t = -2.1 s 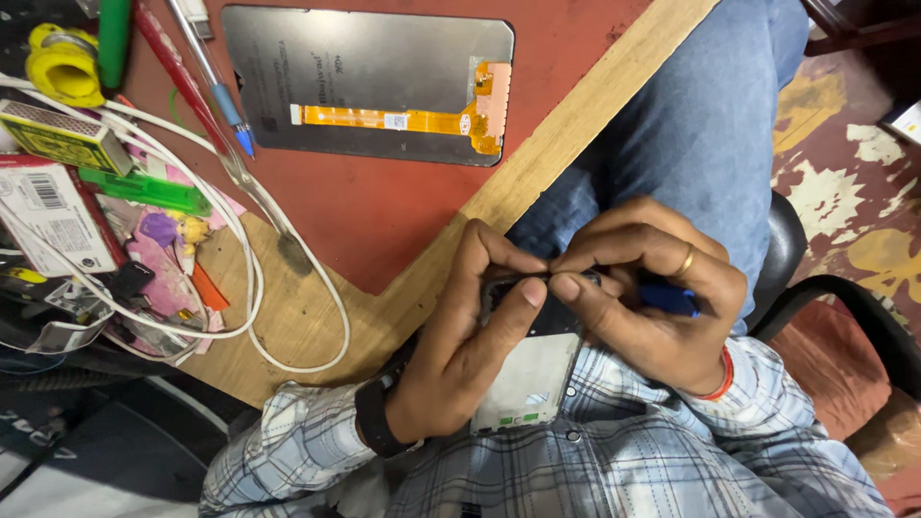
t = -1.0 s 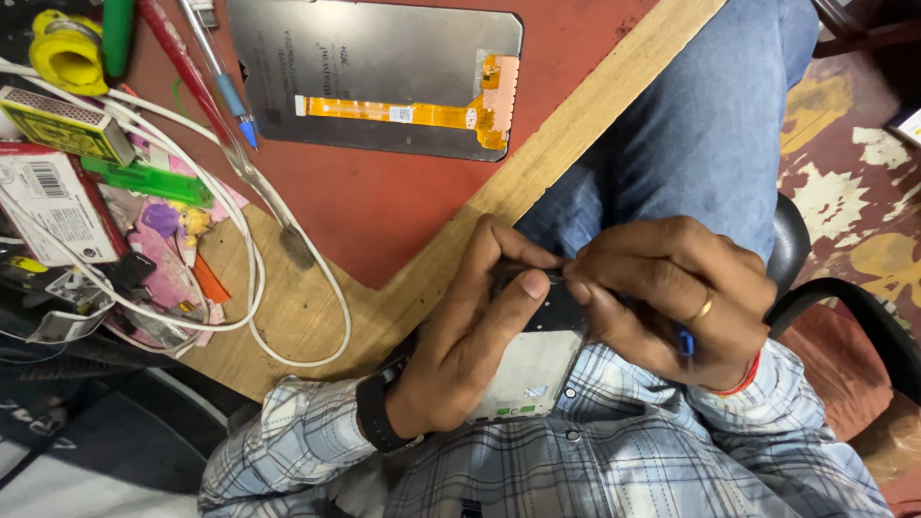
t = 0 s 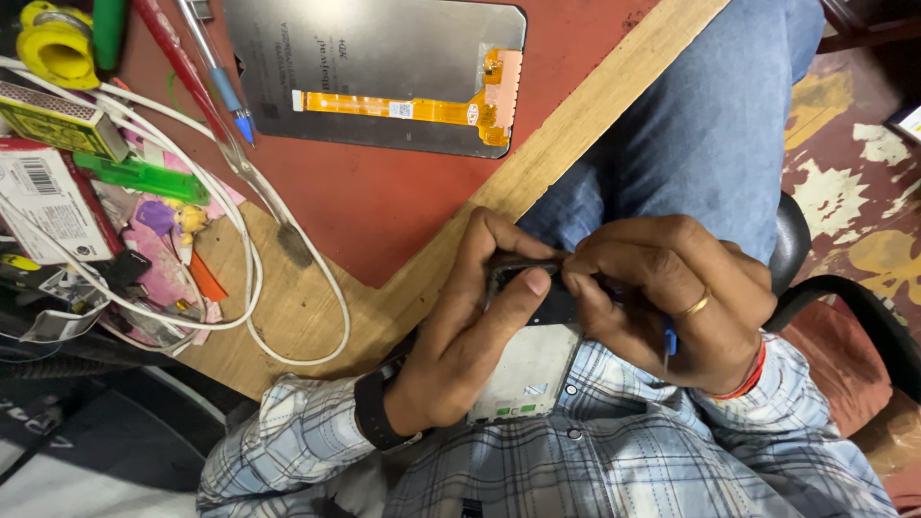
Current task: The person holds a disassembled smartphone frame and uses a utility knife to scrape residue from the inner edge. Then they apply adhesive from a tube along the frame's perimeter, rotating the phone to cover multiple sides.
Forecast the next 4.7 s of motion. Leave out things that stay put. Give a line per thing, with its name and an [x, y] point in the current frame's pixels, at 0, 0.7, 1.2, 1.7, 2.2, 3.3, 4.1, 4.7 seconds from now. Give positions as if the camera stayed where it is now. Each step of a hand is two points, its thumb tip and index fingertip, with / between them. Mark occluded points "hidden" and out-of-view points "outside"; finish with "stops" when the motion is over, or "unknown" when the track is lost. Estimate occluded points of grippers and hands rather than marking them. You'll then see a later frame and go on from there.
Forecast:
smartphone frame: [527, 342] [531, 344] [533, 346] [532, 345] [530, 353] [533, 350] [535, 351] [547, 366]
blue utility knife: [669, 342] [694, 290] [702, 288] [699, 295] [704, 302] [706, 298] [706, 303] outside
left hand: [538, 277]/[541, 261] [553, 289]/[539, 265] [554, 299]/[538, 277] [555, 303]/[537, 274] [552, 303]/[533, 288] [550, 301]/[538, 274] [558, 309]/[538, 279] [568, 288]/[563, 275]
right hand: [571, 263]/[597, 247] [576, 272]/[588, 249] [587, 292]/[604, 249] [582, 292]/[597, 257] [580, 298]/[609, 256] [588, 287]/[611, 262] [590, 290]/[616, 267] [688, 42]/outside

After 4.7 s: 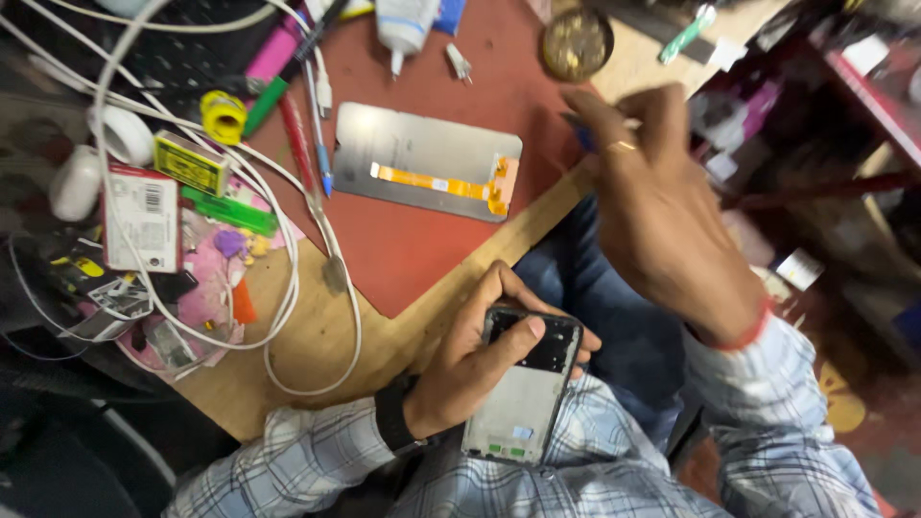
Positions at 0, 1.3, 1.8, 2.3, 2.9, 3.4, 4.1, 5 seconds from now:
smartphone frame: [520, 386] [522, 367] [503, 343] [498, 336] stops
blue utility knife: [583, 134] hidden [550, 109] stops
white adhesive tube: [407, 17] outside [769, 107] [655, 327] [614, 329] [610, 331] [608, 330] [622, 326]
left hand: [536, 323]/[531, 317] [524, 283]/[526, 279] [497, 266]/[495, 265] [492, 272]/[480, 274] stops
right hand: [603, 174]/[585, 102] outside [827, 112]/[810, 97] [627, 319]/[614, 281] [566, 291]/[586, 270] [575, 286]/[579, 270] [580, 288]/[580, 272] [585, 303]/[597, 266]

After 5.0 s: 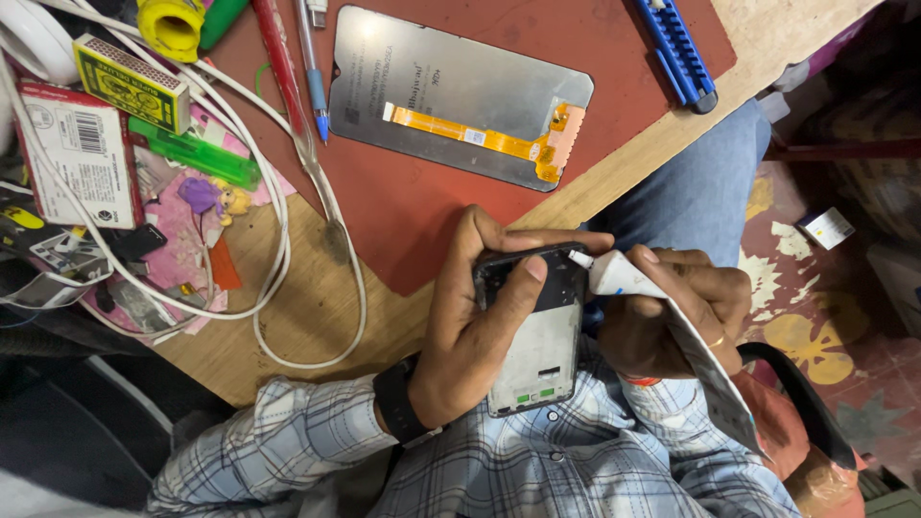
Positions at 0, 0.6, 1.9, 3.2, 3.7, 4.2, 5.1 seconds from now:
smartphone frame: [531, 329] [532, 329] [531, 325] [532, 325] [532, 325] [532, 323] [540, 288]
white adhesive tube: [681, 325] [675, 326] [655, 347] [656, 339] [657, 337] [667, 334] [680, 314]
left hand: [533, 259]/[516, 257] [536, 260]/[514, 256] [559, 291]/[530, 250] [557, 289]/[529, 252] [555, 287]/[527, 252] [553, 288]/[522, 255] [545, 262]/[558, 188]
right hand: [638, 293]/[657, 247] [634, 282]/[654, 237] [615, 307]/[633, 282] [611, 298]/[629, 271] [615, 296]/[634, 274] [624, 292]/[646, 272] [636, 287]/[636, 246]

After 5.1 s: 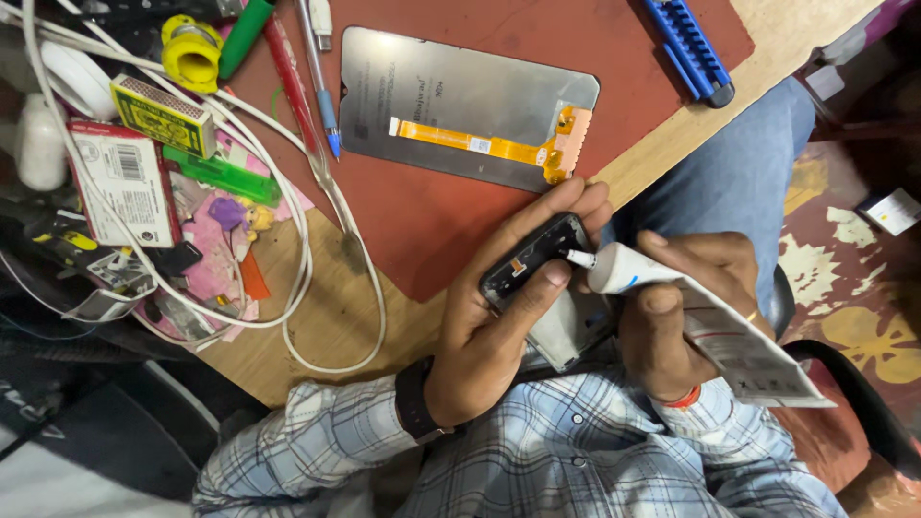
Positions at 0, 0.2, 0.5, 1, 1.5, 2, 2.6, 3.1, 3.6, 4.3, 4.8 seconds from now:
white adhesive tube: [705, 317] [705, 312] [694, 298] [685, 304] [682, 308] [679, 315] [680, 312] [683, 311] [688, 309] [690, 312] [698, 308]
right hand: [657, 289]/[658, 245] [664, 275]/[659, 230] [653, 258]/[650, 221] [643, 253]/[645, 226] [634, 253]/[647, 233] [636, 257]/[650, 238] [638, 253]/[652, 234] [651, 250]/[655, 227] [658, 249]/[661, 228] [657, 252]/[665, 229] [671, 247]/[669, 220]

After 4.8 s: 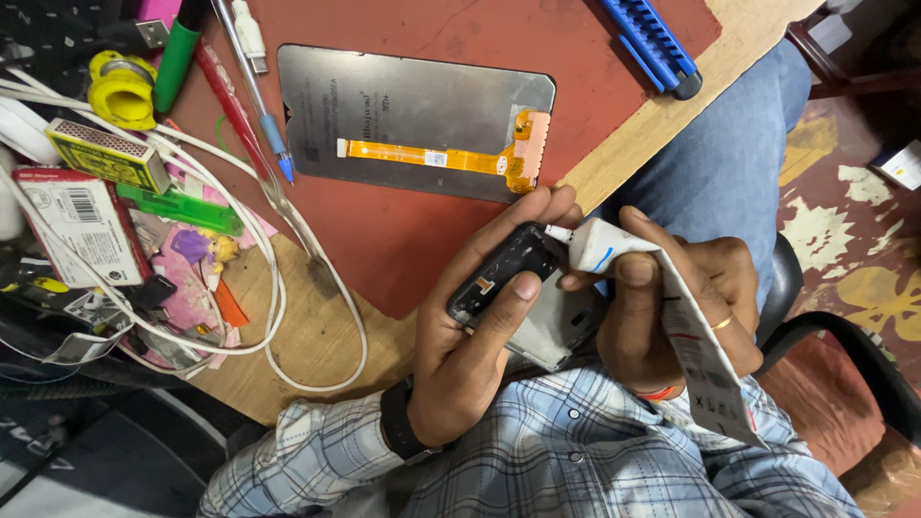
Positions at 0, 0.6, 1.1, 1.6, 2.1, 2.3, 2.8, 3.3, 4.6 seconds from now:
smartphone frame: [527, 296] [535, 325] [539, 281] [553, 281] [547, 232] [527, 241] [552, 230] stops
white adhesive tube: [679, 305] [770, 319] [895, 96] outside [867, 140] [748, 300] [639, 356] [614, 374] [601, 357]
left hand: [526, 279]/[537, 204] [494, 299]/[493, 220] [247, 313]/[506, 140] [397, 275]/[574, 193] [446, 240]/[543, 201] [442, 254]/[524, 219] [480, 247]/[557, 219] [490, 240]/[558, 238] [487, 246]/[553, 242]
right hand: [648, 243]/[645, 214] [772, 292]/[715, 255] [871, 42]/[768, 35] outside [883, 158]/[798, 113] [705, 287]/[672, 232] [582, 331]/[583, 275] [544, 343]/[550, 293] [528, 332]/[531, 289]

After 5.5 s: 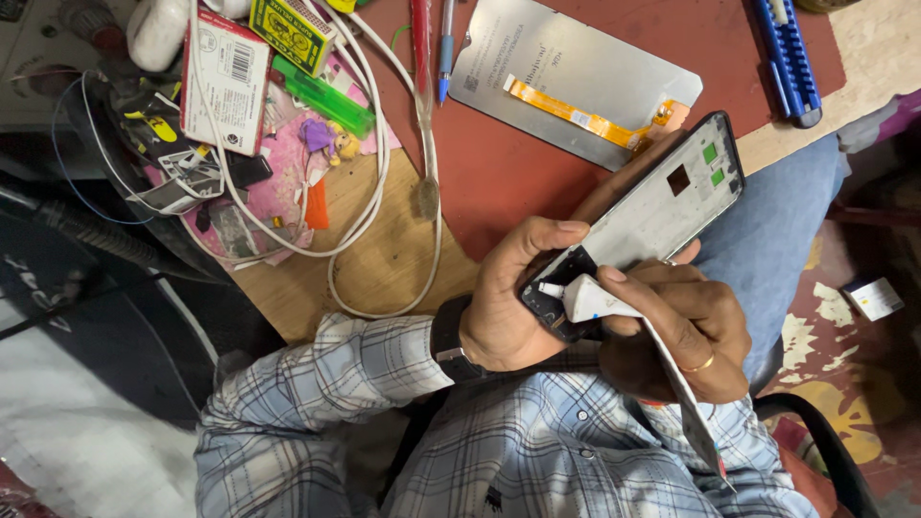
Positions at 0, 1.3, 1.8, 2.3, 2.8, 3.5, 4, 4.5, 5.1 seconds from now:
smartphone frame: [633, 224] [631, 228] [631, 228] [629, 226] [628, 227] [628, 227] [626, 227] [617, 229] [596, 227]
white adhesive tube: [656, 342] [650, 343] [654, 339] [721, 339] [693, 334] [676, 333] [673, 334] [815, 285] [774, 243]
left hand: [562, 226]/[618, 246] [560, 231]/[618, 251] [557, 230]/[596, 244] [558, 229]/[609, 240] [552, 230]/[613, 242] [554, 232]/[611, 252] [555, 228]/[606, 253] [538, 223]/[582, 249] [523, 213]/[593, 218]
right hand: [582, 306]/[615, 268] [587, 303]/[614, 278] [592, 302]/[619, 268] [679, 311]/[662, 256] [640, 277]/[639, 253] [620, 268]/[631, 251] [621, 262]/[629, 252] [865, 315]/[680, 247] [881, 209]/[744, 240]

